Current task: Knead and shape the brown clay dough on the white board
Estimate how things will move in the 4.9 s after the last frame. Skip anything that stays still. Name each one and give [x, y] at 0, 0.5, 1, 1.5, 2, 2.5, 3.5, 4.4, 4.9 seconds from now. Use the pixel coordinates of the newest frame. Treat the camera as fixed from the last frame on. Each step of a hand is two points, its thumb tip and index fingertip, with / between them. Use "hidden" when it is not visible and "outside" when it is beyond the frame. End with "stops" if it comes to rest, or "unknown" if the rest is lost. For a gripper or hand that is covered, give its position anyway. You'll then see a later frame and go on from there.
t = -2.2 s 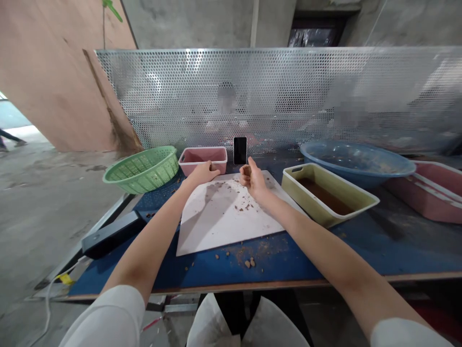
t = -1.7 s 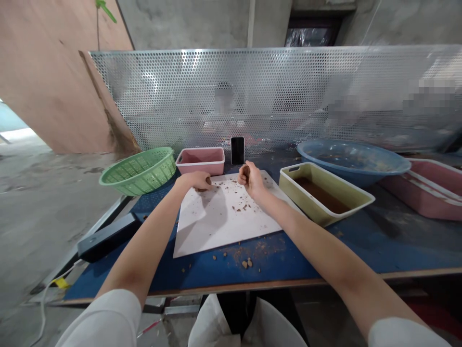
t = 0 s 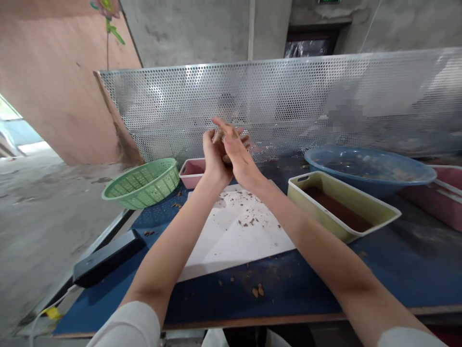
brown clay lump: [226, 157] [242, 158] [232, 161] [231, 155] [255, 136] [259, 145] [250, 151] [258, 152] [252, 156]
left hand: [219, 128]/[236, 129] [244, 131]/[252, 125] [226, 129]/[233, 143] [219, 136]/[233, 146] [215, 142]/[223, 146] [220, 152]/[219, 150] [223, 156]/[221, 152] stops

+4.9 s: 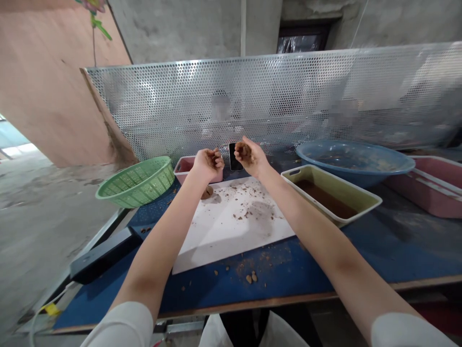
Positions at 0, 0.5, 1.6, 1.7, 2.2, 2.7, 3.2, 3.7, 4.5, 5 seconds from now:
brown clay lump: [244, 151] [248, 152] [244, 152] [241, 152] [247, 151] [247, 145] [247, 143] [249, 143] [240, 148] [241, 148]
right hand: [241, 135]/[243, 145] [248, 135]/[252, 152] [235, 142]/[244, 151] [233, 142]/[240, 151] [243, 126]/[249, 149] [235, 140]/[244, 138] [235, 135]/[240, 138] [233, 136]/[251, 146] [225, 151]/[237, 156] [230, 145]/[247, 153]

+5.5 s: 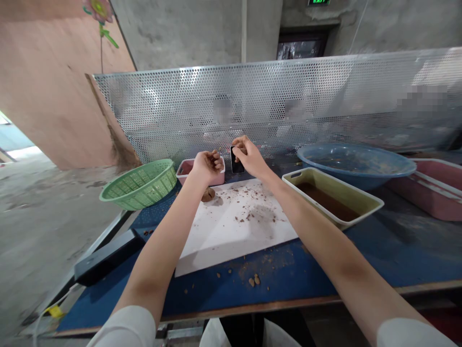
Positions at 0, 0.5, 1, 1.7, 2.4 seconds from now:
right hand: [230, 147]/[234, 147] [236, 136]/[245, 154] [238, 133]/[240, 141] [235, 138]/[245, 154] [244, 125]/[242, 149]

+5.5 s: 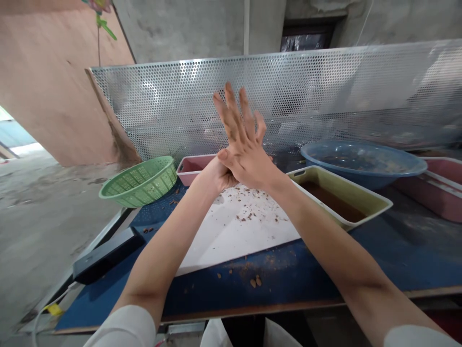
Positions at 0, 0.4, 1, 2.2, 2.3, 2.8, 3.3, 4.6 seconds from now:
brown clay lump: hidden [240, 175] [229, 185] [226, 184] [227, 184] stops

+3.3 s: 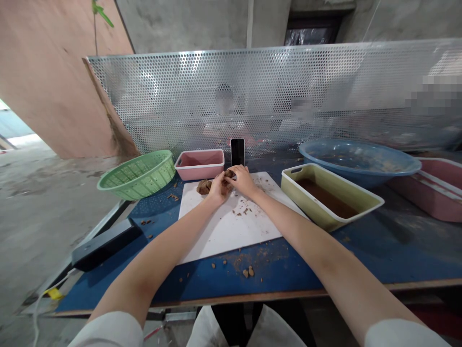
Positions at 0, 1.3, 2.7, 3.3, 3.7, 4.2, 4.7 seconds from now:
brown clay lump: [229, 175] [227, 177] [248, 180] [246, 188] [248, 190] [248, 189] [247, 194]
left hand: [226, 171]/[226, 172] [218, 172]/[223, 175] [245, 183]/[241, 175] [245, 194]/[245, 185] [246, 195]/[247, 184] [243, 195]/[246, 184] [240, 198]/[249, 190]
right hand: [225, 177]/[226, 172] [222, 176]/[228, 177] [238, 174]/[240, 181] [239, 190]/[241, 193] [238, 191]/[245, 197] [239, 190]/[246, 197] [241, 195]/[244, 197]

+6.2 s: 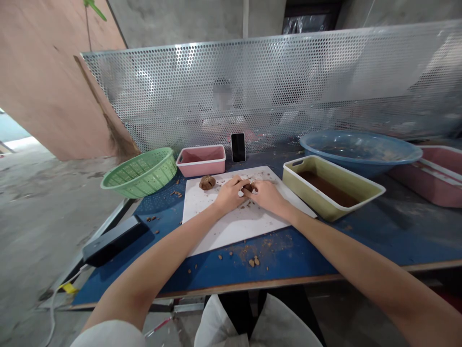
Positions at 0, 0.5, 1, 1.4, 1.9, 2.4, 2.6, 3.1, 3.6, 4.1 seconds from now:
left hand: [245, 193]/[251, 184] [245, 190]/[249, 182] [252, 191]/[251, 180] [252, 192]/[253, 180] [249, 190]/[248, 175] [249, 191]/[250, 178] [247, 189]/[249, 178] [246, 187]/[248, 175] [245, 183]/[248, 175] [245, 186]/[252, 177]
right hand: [242, 190]/[249, 195] [243, 187]/[248, 191] [245, 184]/[245, 189] [246, 186]/[245, 190] [244, 181]/[244, 188] [244, 187]/[246, 189] [244, 183]/[245, 188] [249, 178]/[249, 184] [247, 179]/[249, 187] [245, 182]/[251, 191]

